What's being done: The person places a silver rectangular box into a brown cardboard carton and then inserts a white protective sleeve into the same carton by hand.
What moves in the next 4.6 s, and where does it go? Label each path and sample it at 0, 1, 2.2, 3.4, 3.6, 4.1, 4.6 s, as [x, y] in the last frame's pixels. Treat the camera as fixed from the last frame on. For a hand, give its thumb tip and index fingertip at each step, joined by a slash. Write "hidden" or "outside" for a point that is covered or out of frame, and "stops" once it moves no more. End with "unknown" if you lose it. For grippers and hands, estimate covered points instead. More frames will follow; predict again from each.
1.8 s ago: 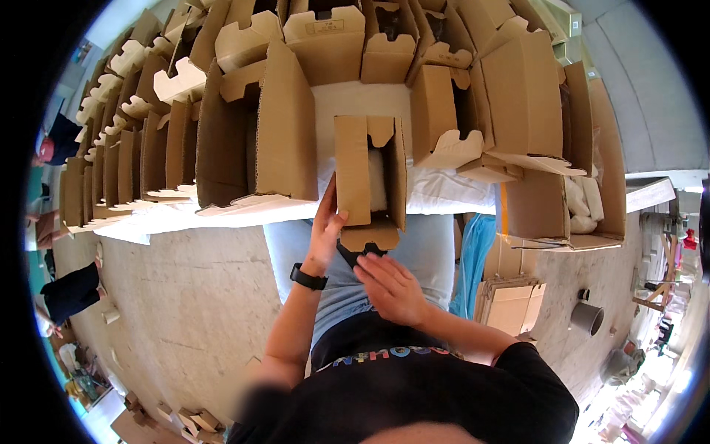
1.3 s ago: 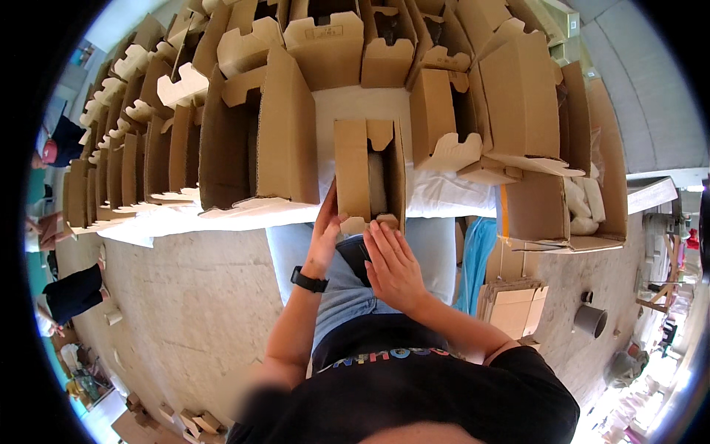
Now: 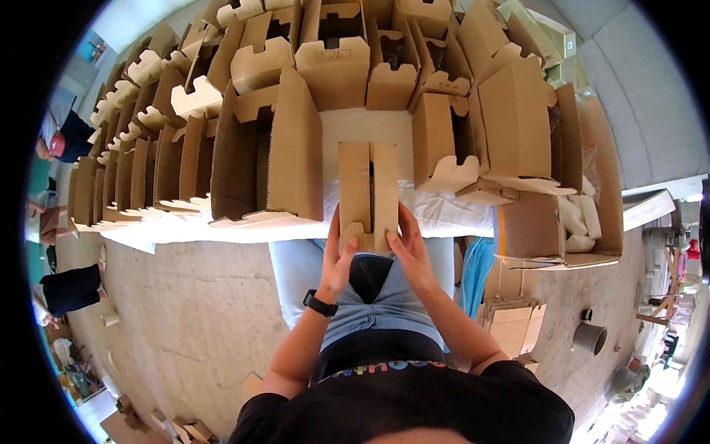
small brown cardboard carton: [368, 196] [375, 220] [153, 81] [186, 95] [186, 95] hidden hidden
small brown cardboard carton: hidden [153, 110] [153, 110] [159, 99] [134, 93] [178, 76] [363, 211]
left hand: [356, 239]/[337, 211] [384, 275]/[327, 246] [159, 90]/[136, 108] [151, 123]/[154, 116] [129, 123]/[132, 116] [142, 160]/[166, 127] [347, 275]/[347, 253]
right hand: [390, 234]/[401, 204] [417, 243]/[411, 228] [406, 221]/[401, 224] [406, 224]/[399, 226] [402, 222]/[397, 225] [393, 225]/[388, 224] [413, 260]/[407, 258]

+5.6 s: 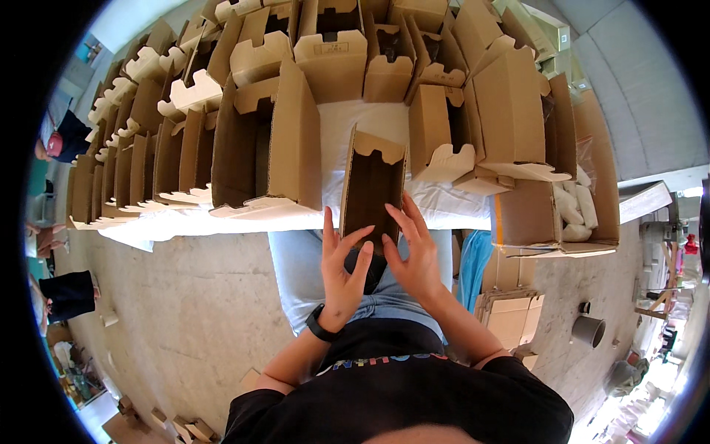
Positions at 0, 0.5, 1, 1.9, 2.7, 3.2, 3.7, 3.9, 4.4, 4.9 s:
small brown cardboard carton: [373, 194] [367, 189] [367, 191] [364, 186] [364, 186] [353, 186] [349, 186] [349, 185] [354, 185] [358, 187]
white protective sleeve: hidden hidden hidden hidden hidden [599, 233] [571, 232] [570, 233] [572, 234] [620, 187]
left hand: [367, 246]/[368, 226] [348, 238]/[350, 218] [358, 247]/[328, 210] [359, 245]/[328, 210] [353, 245]/[322, 213] [348, 244]/[317, 212] [342, 243]/[314, 215] [344, 243]/[317, 211] [348, 244]/[321, 211] [351, 247]/[324, 216]
right hand: [390, 238]/[393, 203] [401, 228]/[402, 194] [415, 224]/[419, 192] [380, 178]/[384, 133] [372, 193]/[367, 157] [535, 219]/[542, 203] [580, 216]/[588, 211] [579, 223]/[590, 213] [581, 219]/[587, 210] [625, 212]/[630, 202]

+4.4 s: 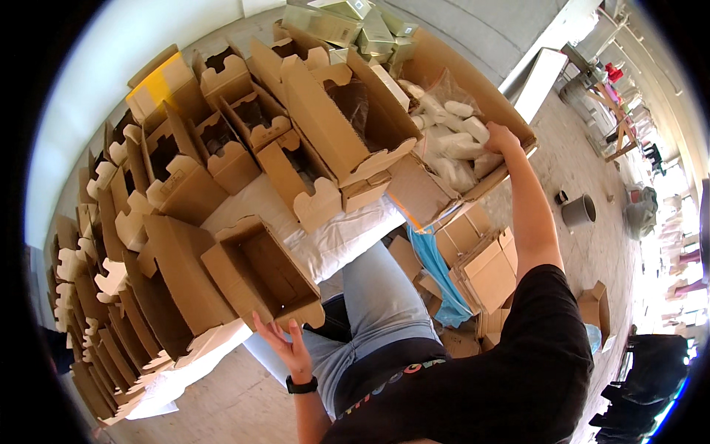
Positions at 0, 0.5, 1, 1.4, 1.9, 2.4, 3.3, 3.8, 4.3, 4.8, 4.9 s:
small brown cardboard carton: [263, 275] [268, 273] [270, 271] [266, 269] [264, 276] [265, 274] [278, 271] [281, 266] [279, 270] stops
white protective sleeve: [488, 162] [490, 93] [288, 281] [246, 294] stops
left hand: [291, 323]/[254, 312] [297, 322]/[262, 312] [301, 319]/[264, 307] [300, 318]/[264, 307] [301, 317]/[265, 306] [303, 317]/[266, 304] [303, 326]/[258, 320] [277, 306]/[262, 281] stops
right hand: [487, 144]/[488, 130] [511, 112]/[511, 98] [340, 273]/[329, 252] [283, 301]/[272, 276] [297, 293]/[286, 271] [260, 272]/[241, 230] [292, 279]/[268, 244] [291, 277]/[269, 244] [291, 271]/[272, 248] [334, 359]/[309, 357] [334, 347]/[310, 341]

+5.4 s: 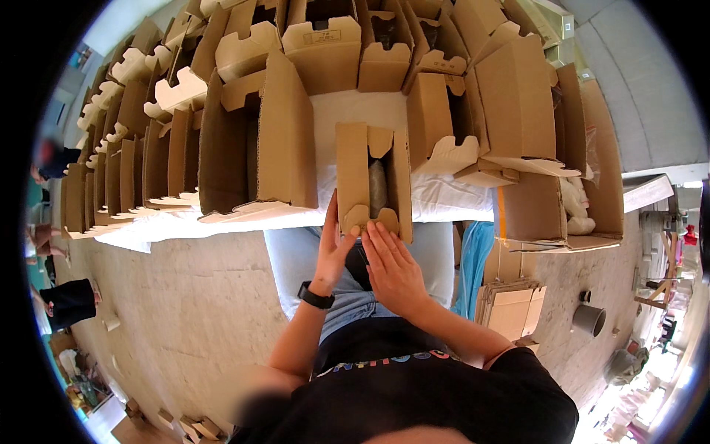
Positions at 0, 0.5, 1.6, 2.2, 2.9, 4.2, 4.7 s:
small brown cardboard carton: [373, 182] [372, 183] [352, 268] [85, 240] [142, 94] hidden hidden
small brown cardboard carton: hidden hidden [118, 114] [118, 114] [118, 114] hidden [340, 145]
left hand: [354, 227]/[338, 197] [357, 228]/[339, 196] [356, 324]/[295, 276] [118, 297]/[116, 276] [159, 98]/[128, 102] unknown
right hand: [374, 265]/[368, 234] [409, 229]/[421, 200] [436, 212]/[434, 203] [422, 187]/[419, 191] [423, 194]/[420, 201] [405, 190]/[401, 193] [422, 230]/[415, 229]

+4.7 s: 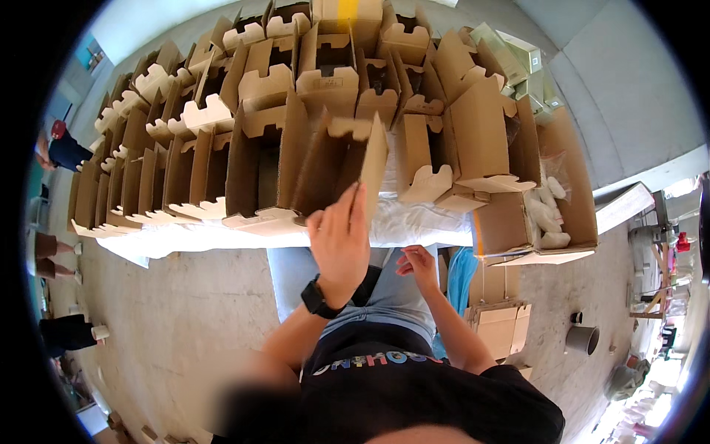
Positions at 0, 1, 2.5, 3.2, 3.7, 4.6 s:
small brown cardboard carton: [342, 169] [373, 203] [355, 207] [347, 205] stops
white protective sleeve: [555, 240] [555, 240] [555, 240] [555, 240] [552, 240] [563, 194]
left hand: [363, 218]/[362, 186] [347, 237]/[342, 217] [344, 261]/[317, 223] [337, 257]/[311, 219] stops
right hand: [408, 252]/[402, 251] [390, 241]/[386, 209] [374, 186]/[372, 152] [438, 231]/[440, 210] [552, 230]/[555, 221] [563, 212]/[574, 207]

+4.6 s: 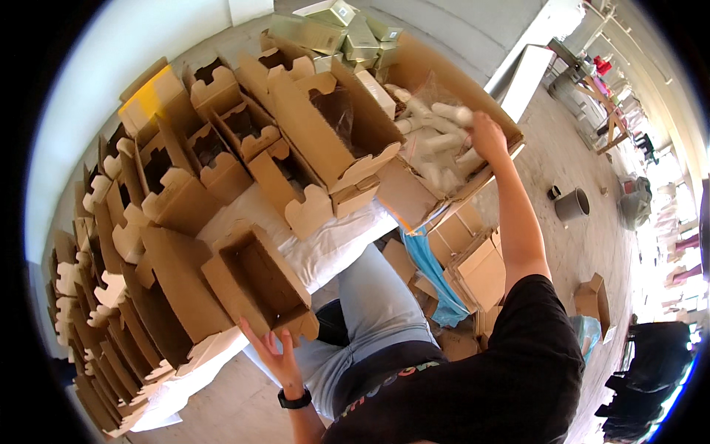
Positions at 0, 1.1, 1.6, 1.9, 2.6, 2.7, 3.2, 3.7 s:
small brown cardboard carton: [260, 283] [265, 281] [263, 284] [263, 285] [274, 279] stops
white protective sleeve: [454, 113] [259, 288] [271, 286] [271, 286] [271, 286] [271, 286] hidden hidden
left hand: [283, 332]/[242, 321] [291, 329]/[249, 316] [291, 328]/[250, 315] [292, 327]/[250, 315] [301, 343]/[251, 326] [306, 341]/[258, 320] [300, 327]/[268, 314] [289, 323]/[270, 315]
right hand: [466, 130]/[474, 117] [265, 307]/[256, 264] [267, 270]/[252, 230] [265, 263]/[243, 225] [283, 273]/[257, 245] stops

